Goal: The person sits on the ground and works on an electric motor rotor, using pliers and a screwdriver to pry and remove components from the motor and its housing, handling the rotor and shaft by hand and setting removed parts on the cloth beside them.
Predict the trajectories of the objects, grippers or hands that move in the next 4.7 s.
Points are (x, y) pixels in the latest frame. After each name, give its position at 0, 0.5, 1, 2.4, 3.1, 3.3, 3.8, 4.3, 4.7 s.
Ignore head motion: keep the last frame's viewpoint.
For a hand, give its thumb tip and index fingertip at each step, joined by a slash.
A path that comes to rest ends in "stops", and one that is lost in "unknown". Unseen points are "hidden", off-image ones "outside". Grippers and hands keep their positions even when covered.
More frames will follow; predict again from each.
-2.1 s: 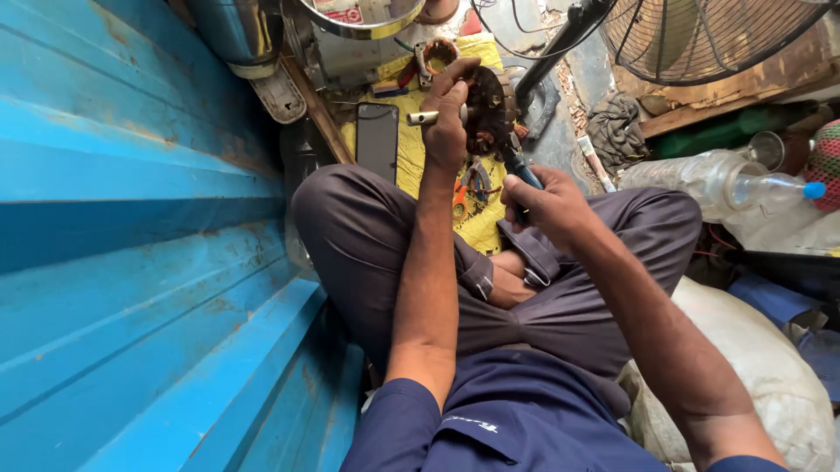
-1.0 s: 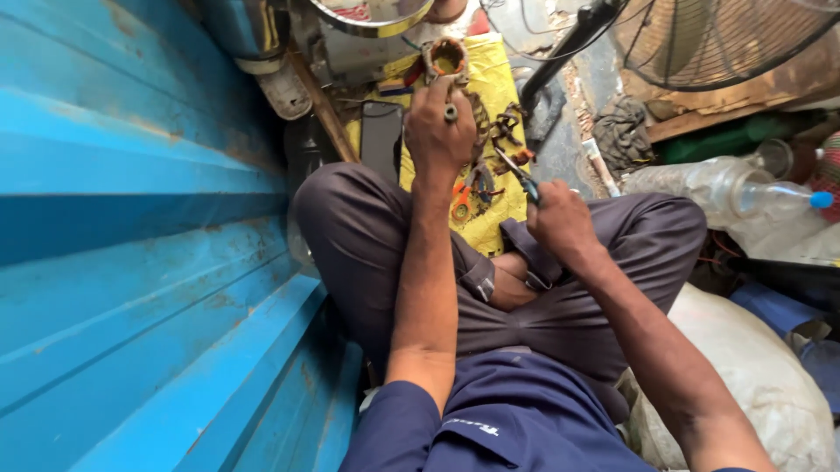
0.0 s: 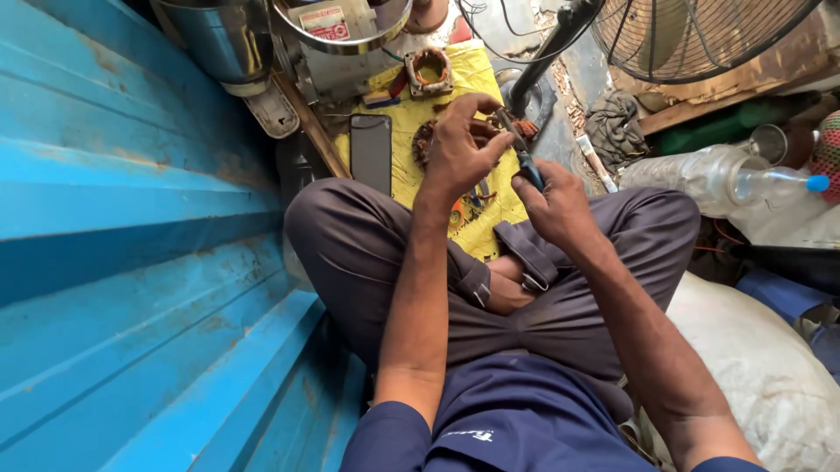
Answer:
blue-handled long-nose pliers: (524, 157) (528, 145) (543, 141) (551, 148) (561, 151) (563, 151) (562, 153) (562, 147) (552, 148)
copper winding coil with insulation: (524, 128) (508, 103) (522, 97) (527, 92) (534, 102) (537, 103) (534, 104) (536, 99) (528, 104)
left hand: (510, 134)/(497, 105) (487, 121)/(481, 104) (507, 118)/(504, 99) (508, 113)/(502, 108) (498, 127)/(510, 108) (508, 130)/(511, 110) (512, 139)/(520, 126) (517, 134)/(519, 112) (516, 134)/(513, 136)
right hand: (517, 180)/(523, 172) (519, 164)/(542, 180) (530, 157)/(549, 177) (537, 168)/(551, 184) (547, 171)/(561, 173) (551, 171)/(564, 171) (549, 171)/(563, 175) (551, 166)/(565, 172) (541, 167)/(565, 180)

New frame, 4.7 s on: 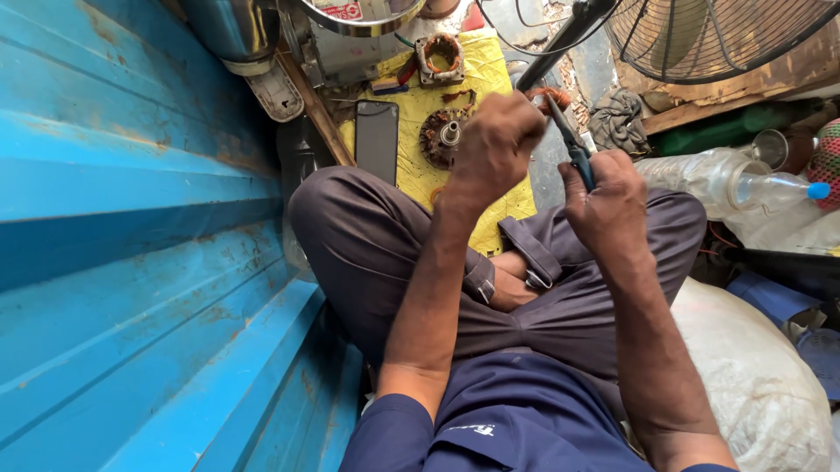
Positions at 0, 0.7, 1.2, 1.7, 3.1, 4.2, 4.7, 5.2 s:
slotted motor rotor with shaft: (445, 138) (445, 138) (445, 138) (445, 138) (445, 138) (468, 139) (460, 137) (446, 88)
blue-handled long-nose pliers: (575, 147) (572, 146) (514, 139) hidden (497, 227) stops
copper winding coil with insulation: (551, 98) (543, 102) (474, 94) (474, 94) (474, 94) (474, 94) (474, 94) hidden
left hand: (539, 129)/(537, 131) (472, 87)/(474, 72) (443, 76)/(444, 57) (419, 66)/(420, 42) (598, 198)/(618, 165) (464, 105)/(432, 97) (444, 111)/(416, 96) (422, 70)/(397, 61)
right hand: (562, 166)/(585, 180) (560, 165)/(581, 184) (514, 159)/(531, 159) (536, 192)/(550, 186) (595, 198)/(603, 182) (496, 214)/(500, 196) (487, 193)/(488, 187) (493, 117)/(495, 107)

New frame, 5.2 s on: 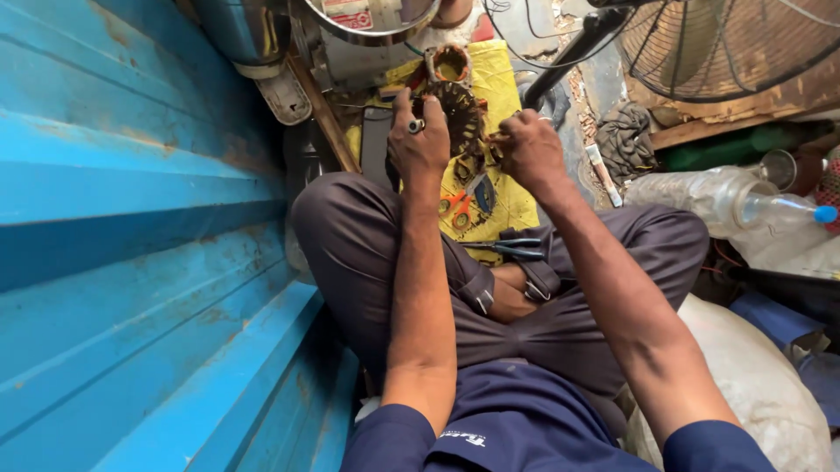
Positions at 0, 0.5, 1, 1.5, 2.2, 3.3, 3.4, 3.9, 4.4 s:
slotted motor rotor with shaft: (453, 115) (448, 105) (446, 110) (451, 131) (444, 101) (441, 128) stops
left hand: (429, 97)/(405, 86) (419, 92)/(404, 83) (425, 94)/(396, 86) (449, 107)/(412, 91) (452, 101)/(412, 98) (528, 188)/(527, 173) (524, 183)/(523, 174) (514, 181)/(525, 167) (519, 187)/(523, 182)
right hand: (499, 141)/(502, 132) (491, 155)/(498, 113) (468, 174)/(468, 165) (459, 182)/(464, 180) (519, 187)/(519, 174) (524, 185)/(520, 175) (527, 183)/(524, 173) (521, 185)/(523, 173) (525, 190)/(528, 174)

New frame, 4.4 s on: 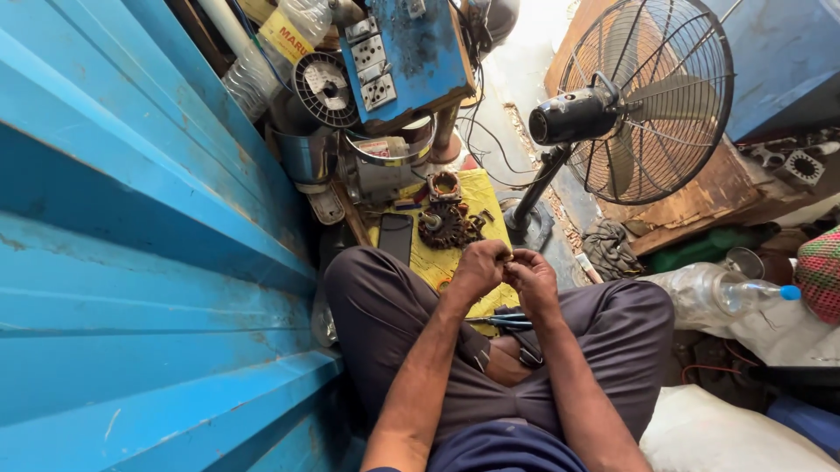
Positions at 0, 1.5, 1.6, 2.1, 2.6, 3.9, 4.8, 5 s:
small dark winding scrap: (505, 261) (501, 266) (503, 267) (516, 268) (445, 206) hidden hidden hidden
left hand: (505, 257)/(508, 253) (502, 255)/(504, 255) (502, 257)/(504, 256) (514, 255)/(517, 254) (447, 211)/(444, 198) (489, 250)/(485, 233) (434, 209)/(427, 210) (440, 200)/(434, 205)
right hand: (513, 263)/(514, 252) (508, 264)/(506, 266) (507, 264)/(505, 266) (524, 266)/(520, 270) (540, 269)/(535, 262) unknown

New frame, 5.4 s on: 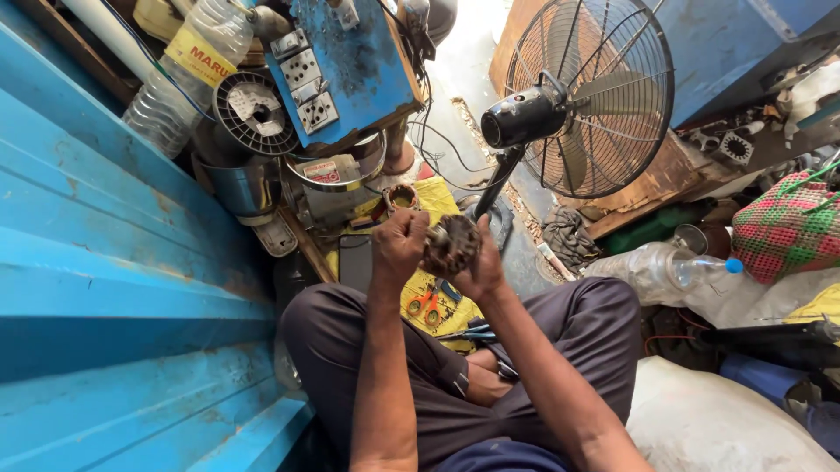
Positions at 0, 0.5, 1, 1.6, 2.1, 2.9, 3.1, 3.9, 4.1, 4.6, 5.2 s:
slotted motor rotor with shaft: (450, 245) (442, 246) (400, 221) (423, 235) (410, 228) (420, 226) (421, 228) (418, 230) (429, 231) (430, 234) (423, 230)
blue-handled long-nose pliers: (472, 333) (472, 333) (465, 333) (480, 309) (486, 288) (486, 281) (488, 285) (462, 275) (473, 270) (478, 279) (460, 266)
frayed copper winding bundle: hidden hidden (420, 236) (442, 247) (428, 246) (436, 244) (436, 247) (438, 246) (447, 247) (455, 248) (443, 248)
left hand: (423, 211)/(419, 222) (417, 213)/(435, 214) (380, 221)/(409, 197) (402, 224)/(436, 213) (385, 223)/(429, 203) (396, 217)/(439, 203) (396, 219)/(441, 208) (394, 222)/(443, 208) (405, 222)/(453, 213) (404, 230)/(445, 205) (381, 220)/(400, 205)
right hand: (484, 217)/(441, 219) (472, 204)/(428, 217) (463, 343)/(468, 319) (480, 299)/(487, 305) (490, 317)/(476, 305) (485, 300)/(478, 300) (491, 301)/(484, 305) (456, 291)/(461, 295) (467, 288)/(472, 294) (493, 285)/(482, 308) (456, 276)/(462, 289)

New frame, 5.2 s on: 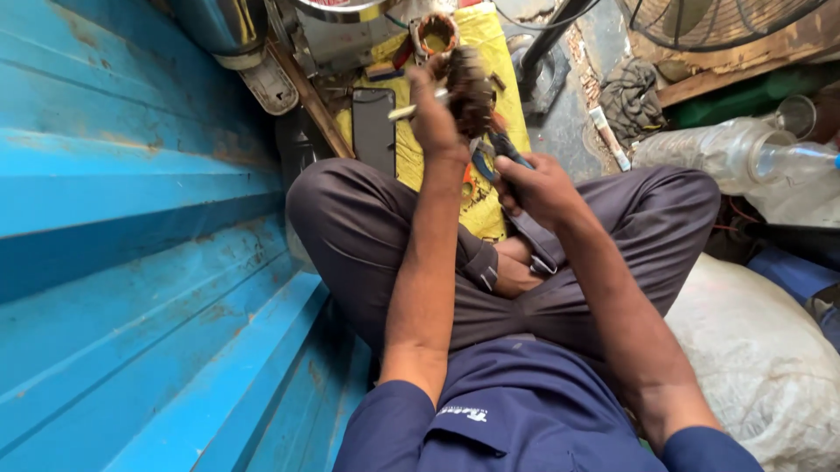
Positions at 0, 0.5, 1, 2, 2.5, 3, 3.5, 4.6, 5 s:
slotted motor rotor with shaft: (467, 93) (442, 84) (449, 83) (471, 97) (472, 103) (431, 121) (444, 139) (456, 134) (456, 142)
blue-handled long-nose pliers: (505, 147) (509, 158) (513, 165) (489, 154) (483, 150) (534, 131) (539, 132) (493, 167) (497, 175)
frayed copper winding bundle: (491, 122) (465, 97) (461, 103) (485, 126) (506, 111) (528, 97) (534, 96) (480, 93) (480, 93)
left hand: (415, 73)/(442, 53) (418, 80)/(460, 56) (421, 77)/(470, 55) (444, 65)/(431, 51) (466, 75)/(446, 50) (453, 112)/(416, 90) (462, 135)/(445, 81) (460, 90)/(445, 57) (459, 110)/(447, 80)
right hand: (502, 162)/(506, 178) (526, 181)/(507, 190) (553, 172)/(527, 198) (491, 166)/(502, 168) (505, 157)/(504, 157) (527, 148)/(533, 157) (532, 146)/(536, 160) (490, 199)/(502, 181) (553, 198)/(551, 180)

